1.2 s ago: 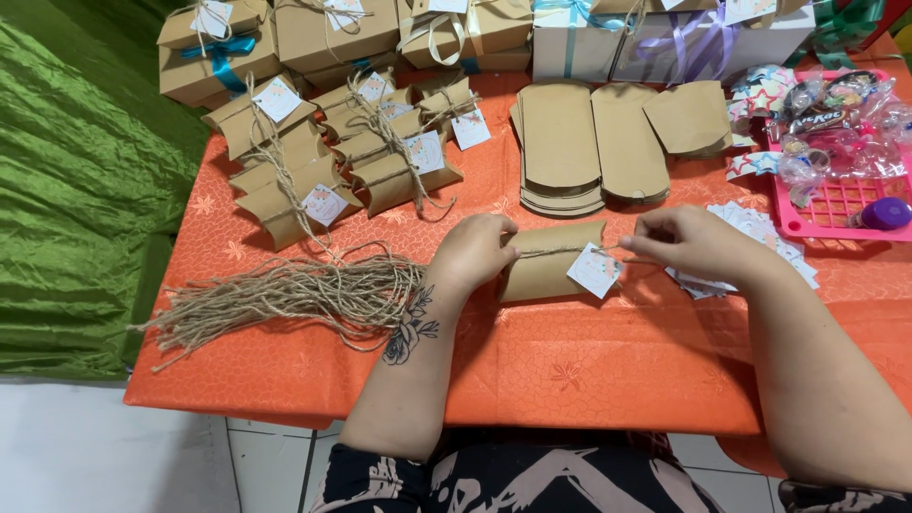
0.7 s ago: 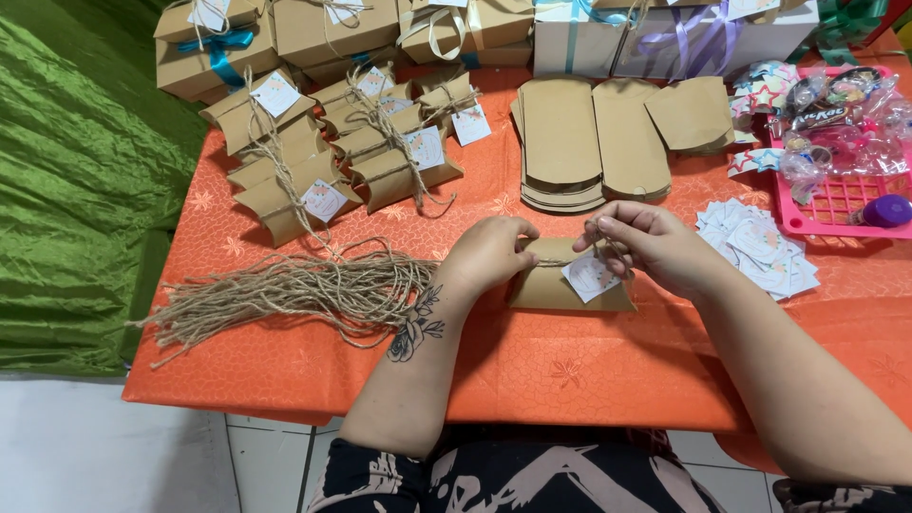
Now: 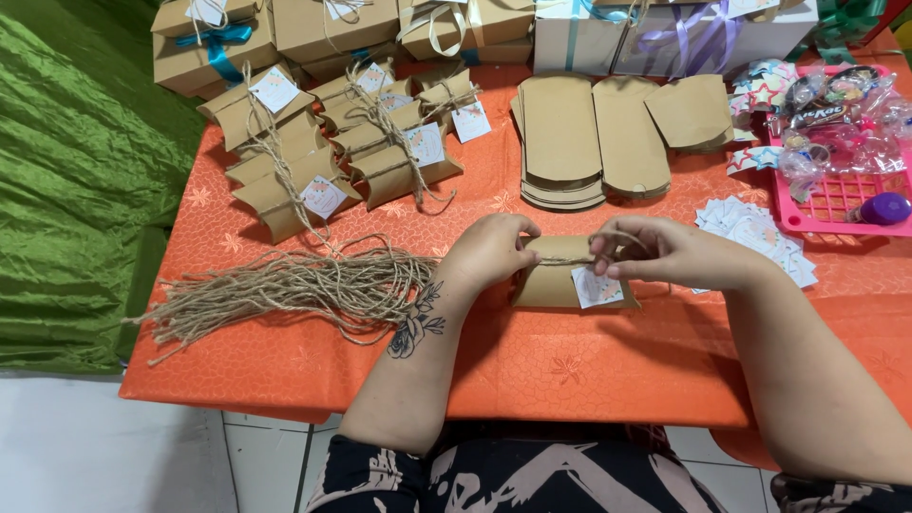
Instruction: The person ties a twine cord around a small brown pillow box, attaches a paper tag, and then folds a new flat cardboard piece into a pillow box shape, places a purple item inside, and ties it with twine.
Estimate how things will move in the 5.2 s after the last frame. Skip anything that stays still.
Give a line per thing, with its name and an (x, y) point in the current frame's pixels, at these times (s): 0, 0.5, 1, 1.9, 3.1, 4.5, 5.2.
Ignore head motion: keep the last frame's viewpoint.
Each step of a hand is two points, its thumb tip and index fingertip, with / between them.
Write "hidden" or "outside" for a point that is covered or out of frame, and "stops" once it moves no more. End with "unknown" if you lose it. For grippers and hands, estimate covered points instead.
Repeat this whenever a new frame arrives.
piece of twine cord: (581, 261) (584, 261) (584, 259) (583, 258) (579, 252) (577, 240) (579, 241)
white paper gift tag: (597, 285) (595, 290) (595, 290) (624, 275) (603, 275) (601, 283) (606, 265)
left hand: (537, 257)/(536, 236) (537, 255)/(537, 234) (531, 253)/(534, 255) (547, 255)/(543, 257) (543, 259)/(551, 224) (576, 250)/(571, 244) (573, 246)/(571, 245)
right hand: (610, 270)/(593, 259) (658, 286)/(652, 277) (632, 309)/(654, 278) (621, 256)/(614, 268) (593, 226)/(585, 233) (583, 239)/(580, 245) (593, 251)/(589, 244)

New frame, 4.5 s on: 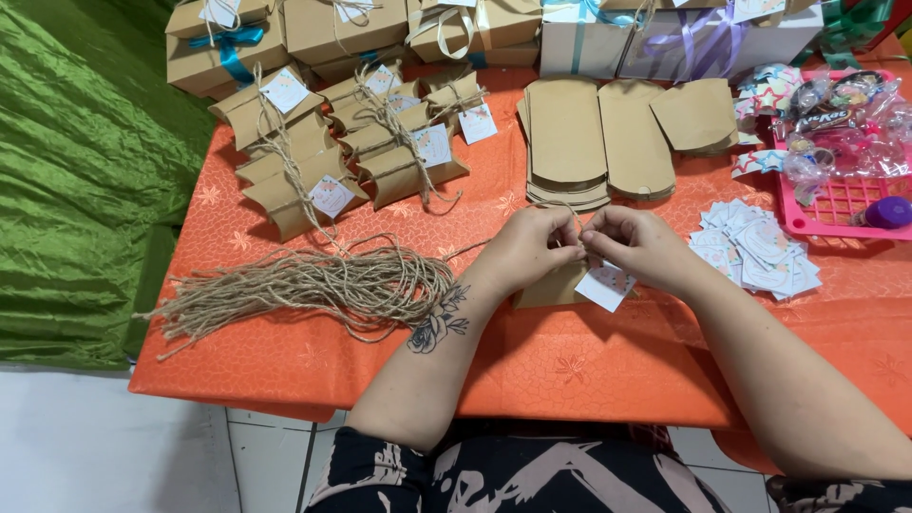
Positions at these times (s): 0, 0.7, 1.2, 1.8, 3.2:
piece of twine cord: (581, 242) (583, 243) (582, 246) (578, 251) (569, 260)
white paper gift tag: (604, 285) (610, 267) (611, 267) (601, 275) (592, 281)
left hand: (580, 251)/(574, 246) (577, 248)/(575, 247) (578, 258)/(581, 250) (559, 251)/(565, 239) (525, 275)/(507, 245)
right hand: (587, 241)/(584, 247) (597, 253)/(592, 246) (590, 250)/(594, 245) (597, 258)/(619, 269) (611, 251)/(617, 244)

